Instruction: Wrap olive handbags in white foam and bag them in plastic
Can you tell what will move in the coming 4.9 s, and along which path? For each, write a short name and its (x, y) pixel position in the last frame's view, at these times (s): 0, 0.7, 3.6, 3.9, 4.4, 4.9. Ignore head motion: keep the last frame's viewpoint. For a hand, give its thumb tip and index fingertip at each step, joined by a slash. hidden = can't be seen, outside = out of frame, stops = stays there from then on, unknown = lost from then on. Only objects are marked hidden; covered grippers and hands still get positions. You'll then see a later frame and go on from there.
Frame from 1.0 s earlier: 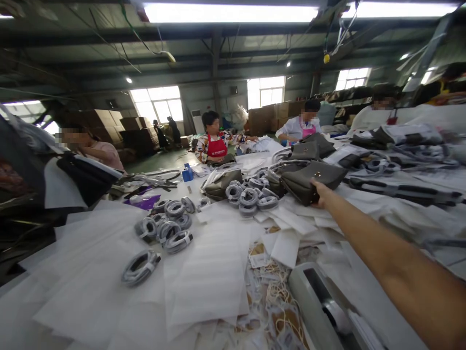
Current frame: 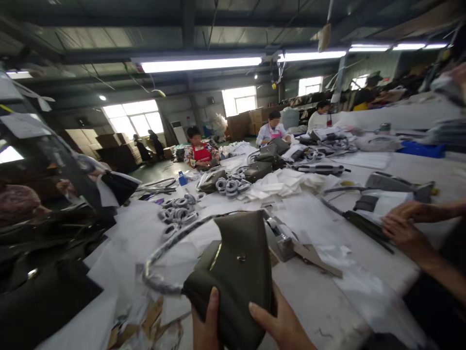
olive handbag with wrapped handle: (234, 277) outside (253, 340) (253, 346) (252, 344) (250, 349)
white foam sheet: hidden hidden (260, 335) (257, 344) (254, 334) (254, 337)
left hand: (211, 288)/(201, 276) outside outside outside outside outside
right hand: (254, 303)/(251, 269) outside/(274, 343) (274, 339)/(261, 328) outside/(242, 341) outside/(239, 332) outside/(239, 333)

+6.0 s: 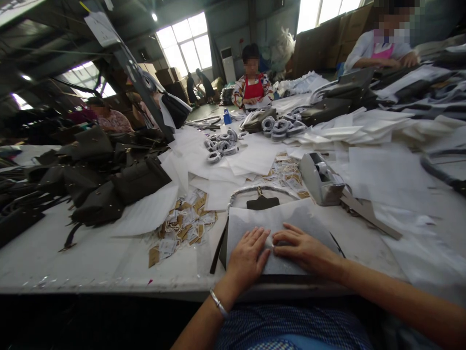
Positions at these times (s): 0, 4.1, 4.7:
olive handbag with wrapped handle: (271, 239) (266, 229) (267, 241)
left hand: (269, 251)/(271, 231) (270, 252)/(277, 241) (273, 266)/(274, 238)
right hand: (284, 253)/(274, 256) (279, 223)/(281, 221) (283, 245)/(271, 225)

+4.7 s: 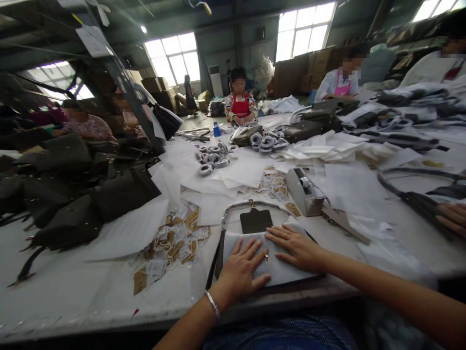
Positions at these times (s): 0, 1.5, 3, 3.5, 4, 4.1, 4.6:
white foam sheet: (268, 258) (268, 259) (279, 247) (279, 247) (279, 247) (279, 247) (265, 261)
folded white foam strip: hidden hidden hidden (257, 230) (266, 261) (264, 255) (257, 248)
left hand: (270, 280)/(269, 252) (267, 285)/(276, 278) unknown
right hand: (277, 258)/(265, 238) (269, 261)/(265, 266) unknown

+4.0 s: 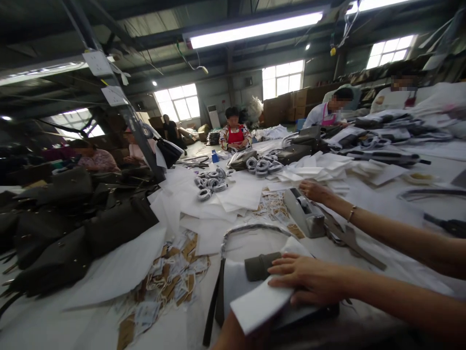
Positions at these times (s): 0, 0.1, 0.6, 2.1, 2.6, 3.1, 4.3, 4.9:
white foam sheet: (266, 284) (266, 284) (270, 292) (270, 295) (275, 291) (272, 291) (277, 293) (269, 293)
folded white foam strip: (269, 290) (268, 284) (259, 274) (270, 289) (273, 290) (272, 286) (275, 288) (270, 286)
right hand: (292, 298)/(266, 281) (289, 299)/(266, 281) (284, 292)/(266, 270) (404, 346)/outside unknown

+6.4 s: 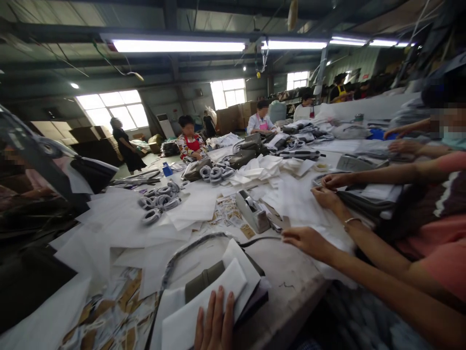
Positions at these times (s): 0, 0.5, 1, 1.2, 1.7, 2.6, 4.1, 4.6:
olive handbag with wrapped handle: (210, 301) (213, 298) (213, 302) (211, 301) (212, 302) (209, 307) (200, 301) (200, 304)
white foam sheet: (210, 307) (212, 305) (211, 310) (210, 309) (211, 308) (208, 314) (197, 309) (198, 310)
folded white foam strip: (205, 307) (207, 305) (207, 310) (206, 309) (207, 305) (204, 311) (194, 303) (195, 304)
narrow white foam sleeve: (264, 285) (264, 285) (264, 285) (264, 285) (264, 285) (264, 285) (249, 280) hidden
left hand: (221, 322)/(230, 296) (223, 320)/(232, 294) (222, 324)/(232, 296) (221, 324)/(233, 296) (220, 321)/(233, 296) (221, 323)/(233, 298) (218, 316)/(214, 289) (212, 319)/(217, 289)
right hand: (284, 243)/(282, 243) (287, 232)/(286, 226) (285, 224)/(286, 227) (285, 218)/(283, 219) (320, 235)/(316, 231) (314, 231)/(314, 234) (241, 314)/(232, 300) unknown

